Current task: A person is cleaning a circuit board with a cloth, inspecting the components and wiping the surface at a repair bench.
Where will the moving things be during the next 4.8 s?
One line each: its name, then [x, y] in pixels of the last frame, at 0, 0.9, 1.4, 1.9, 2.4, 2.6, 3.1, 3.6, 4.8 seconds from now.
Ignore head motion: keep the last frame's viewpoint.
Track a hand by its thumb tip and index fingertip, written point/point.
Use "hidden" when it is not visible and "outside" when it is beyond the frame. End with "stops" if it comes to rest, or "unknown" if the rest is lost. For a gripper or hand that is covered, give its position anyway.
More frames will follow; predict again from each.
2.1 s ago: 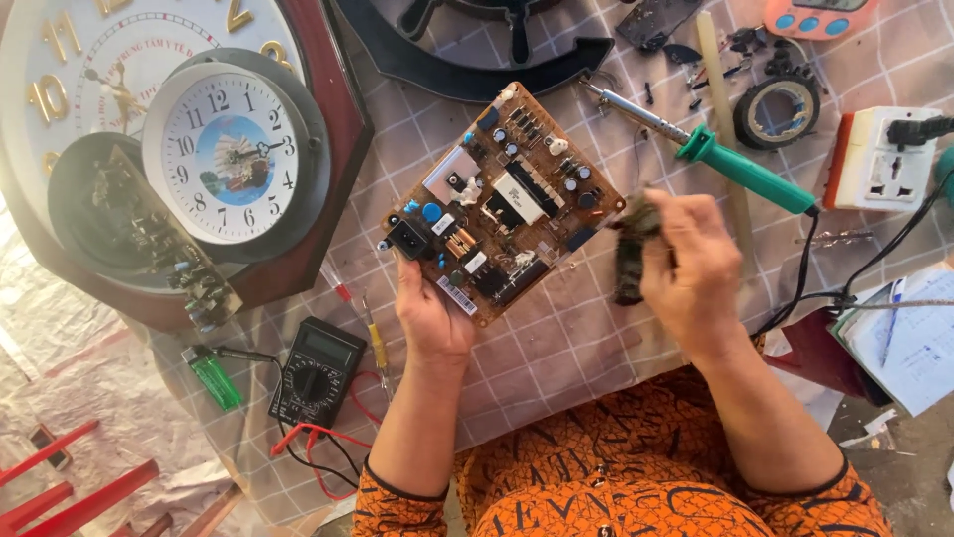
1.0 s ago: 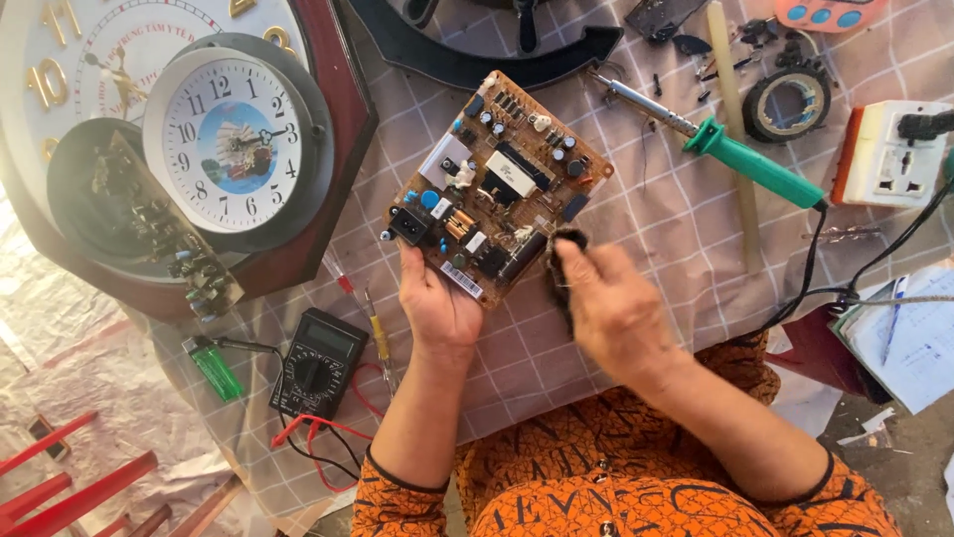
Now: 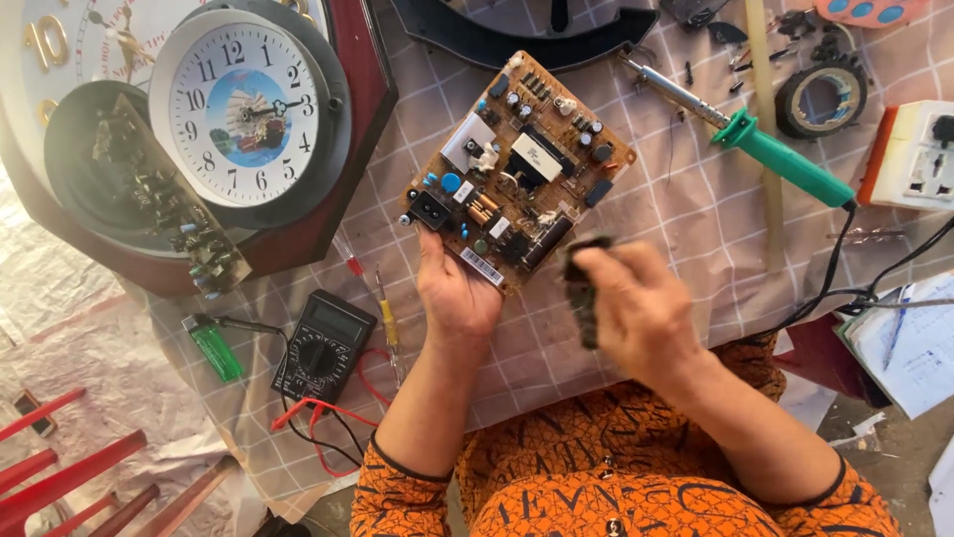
brown power supply circuit board: [520, 172] [511, 167] [511, 168] [502, 173] [501, 166] [503, 163] [506, 169] [542, 181] [542, 172]
dark cleaning cloth: [583, 286] [457, 259] [470, 278] [585, 312] [520, 249] [525, 251] [516, 258] [519, 205] [475, 222]
left hand: [433, 231]/[445, 194] [436, 237]/[455, 195] [399, 243]/[459, 187] [470, 250]/[443, 195] [464, 252]/[460, 211] [480, 257]/[464, 214] [483, 252]/[458, 201] [513, 259]/[487, 198] [502, 262]/[488, 215]
right hand: [592, 277]/[570, 259] [481, 267]/[442, 236] [498, 278]/[453, 240] [600, 313]/[566, 284] [543, 286]/[512, 247] [539, 281]/[505, 246] [533, 272]/[503, 238] [541, 229]/[503, 194] [493, 240]/[434, 225]

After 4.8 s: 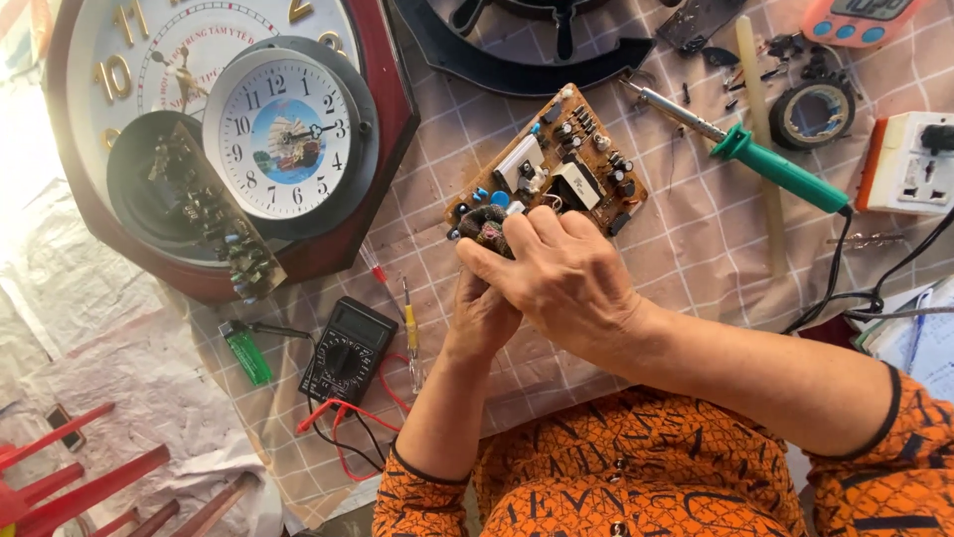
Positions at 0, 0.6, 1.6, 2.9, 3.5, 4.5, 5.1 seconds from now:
brown power supply circuit board: [547, 186] [537, 196] [544, 199] [559, 203] [568, 228] [545, 207] [560, 215]
dark cleaning cloth: [486, 228] [576, 203] [685, 201] [602, 196] [727, 211] [699, 240] [653, 192]
left hand: [512, 270]/[499, 227] [515, 262]/[491, 211] [505, 258]/[477, 224] [544, 261]/[517, 219] [509, 279]/[508, 238] [497, 267]/[479, 221] [521, 271]/[505, 226]
right hand: [502, 245]/[449, 232] [600, 210]/[567, 182] [704, 189]/[678, 155] [601, 194]/[613, 185] [741, 199]/[722, 158] [704, 235]/[689, 212] [689, 202]/[628, 169]

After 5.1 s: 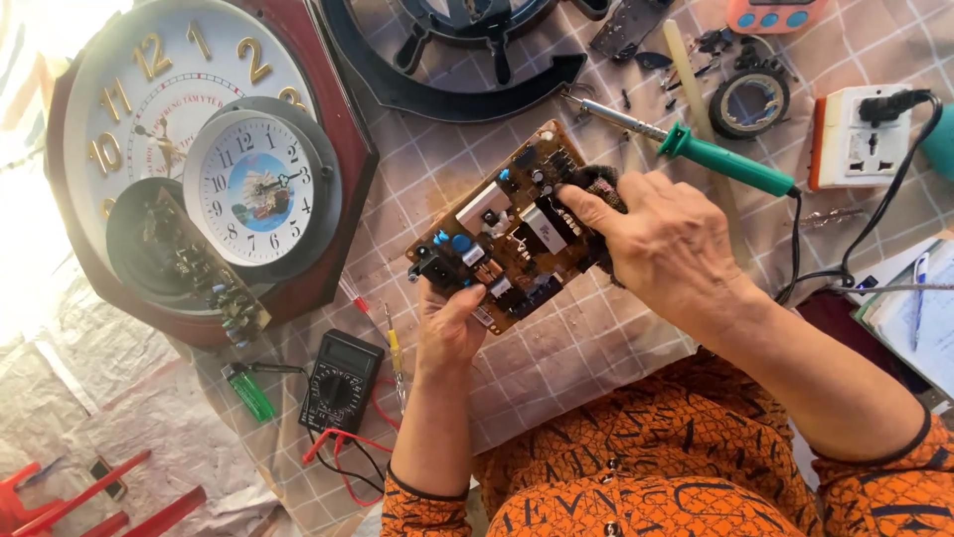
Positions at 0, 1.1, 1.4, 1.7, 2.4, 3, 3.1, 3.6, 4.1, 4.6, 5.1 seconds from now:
brown power supply circuit board: [513, 228] [504, 216] [508, 217] [501, 212] [501, 214] [505, 210] [504, 210] [485, 209] [498, 217] [471, 207] [470, 199]
dark cleaning cloth: [595, 197] [579, 261] [574, 263] [545, 275] [525, 263] [532, 280] [538, 288] [614, 275] [516, 315] [495, 330] [566, 328]
left hand: [482, 286]/[462, 245] [474, 274]/[442, 247] [483, 274]/[448, 247] [481, 274]/[452, 245] [479, 268]/[449, 229] [480, 275]/[448, 248] [477, 274]/[443, 246] [451, 272]/[422, 244] [443, 279]/[446, 257] [434, 272]/[431, 249] [440, 271]/[430, 244]
right hand: [631, 202]/[565, 179] [600, 263]/[565, 242] [586, 262]/[549, 245] [556, 282]/[521, 269] [556, 276]/[513, 252] [545, 302]/[517, 290] [549, 293]/[522, 282] [629, 266]/[597, 251] [525, 317]/[486, 302] [505, 344]/[485, 342] [581, 323]/[548, 313]

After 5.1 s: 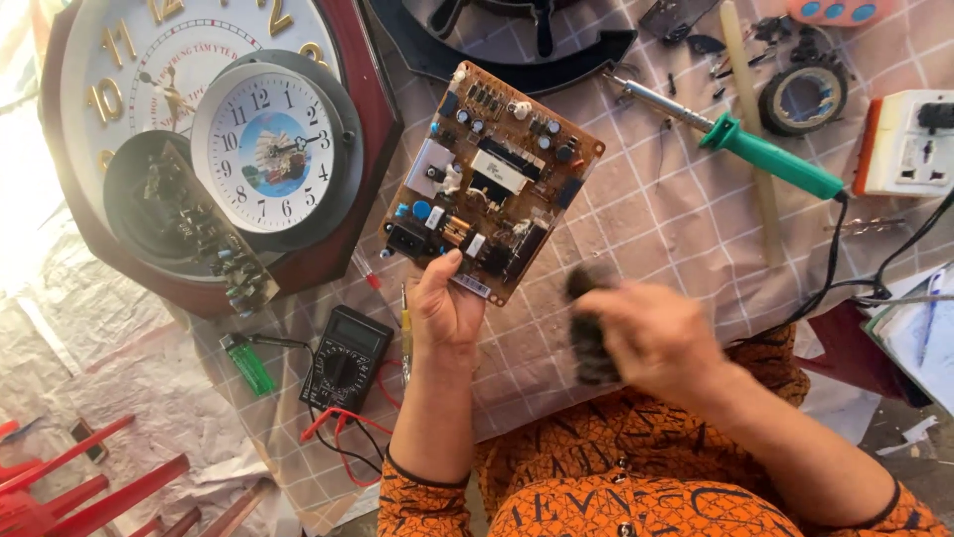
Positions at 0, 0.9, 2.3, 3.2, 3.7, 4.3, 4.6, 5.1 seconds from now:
brown power supply circuit board: [493, 182] [519, 198] [596, 285] [579, 299] [579, 286] [589, 277] [590, 277] [549, 261]
dark cleaning cloth: [592, 324] [645, 219] [695, 217] [534, 257] [555, 231] [517, 214] [530, 229] [631, 209]
left hand: [458, 256]/[448, 227] [470, 268]/[468, 229] [569, 300]/[564, 272] [548, 295]/[551, 290] [545, 287]/[548, 276] [549, 285]/[549, 266] [557, 283]/[557, 264] [503, 275]/[498, 259]
right hand: [607, 319]/[574, 307] [623, 234]/[653, 156] [690, 209]/[676, 187] [518, 237]/[506, 246] [541, 208]/[534, 200] [548, 229]/[517, 222] [567, 214]/[512, 214] [635, 210]/[612, 186]

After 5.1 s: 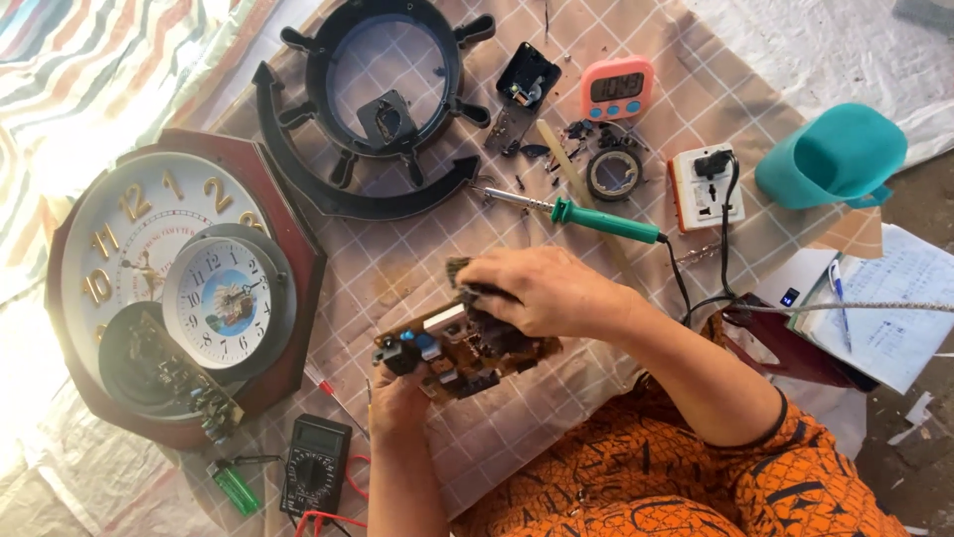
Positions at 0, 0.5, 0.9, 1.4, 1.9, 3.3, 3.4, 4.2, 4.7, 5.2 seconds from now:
brown power supply circuit board: [467, 340] [474, 348] [452, 342] [443, 341] [434, 347] [426, 329] [426, 330] [445, 351] [448, 392] [445, 408]
dark cleaning cloth: [480, 298] [493, 266] [497, 307] [529, 325] [546, 340] [503, 286] [496, 309] [534, 312] [414, 338] [389, 364]
left hand: [430, 360]/[422, 348] [431, 362]/[419, 349] [395, 360]/[394, 335] [391, 379]/[374, 355] [398, 411]/[383, 393] [390, 387]/[383, 362] [391, 387]/[382, 363] [406, 395]/[392, 375] [414, 417]/[448, 392] [436, 415]/[441, 399]
right hand: [481, 300]/[464, 284] [498, 253]/[478, 240] [493, 306]/[467, 290] [509, 295]/[488, 296] [511, 308]/[492, 312] [513, 299]/[486, 287] [513, 322]/[482, 314] [537, 316]/[513, 298] [456, 361]/[416, 357] [423, 389]/[411, 380]

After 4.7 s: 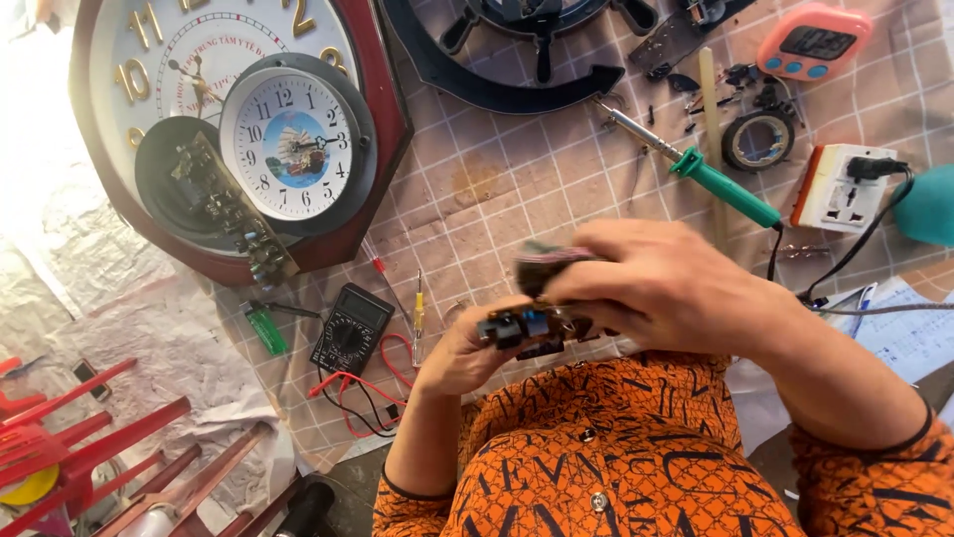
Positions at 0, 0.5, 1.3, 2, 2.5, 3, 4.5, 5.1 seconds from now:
brown power supply circuit board: [555, 325] [534, 334] [548, 286] [540, 297] [534, 289] [514, 281] [522, 284] [510, 280]
dark cleaning cloth: [549, 270] [511, 286] [583, 350] [568, 301] [633, 261] [700, 231] [634, 273] [672, 262]
left hand: [521, 341]/[549, 323] [523, 337]/[532, 324] [519, 317]/[531, 282] [513, 325]/[515, 283] [492, 326]/[499, 284] [474, 319]/[478, 278] [465, 318]/[456, 292] [451, 298]/[443, 270]
right hand: [584, 304]/[551, 291] [541, 320]/[533, 308] [596, 313]/[560, 277] [568, 319]/[533, 272] [628, 271]/[606, 232] [714, 237]/[709, 191] [598, 249]/[582, 244] [657, 235]/[643, 226]

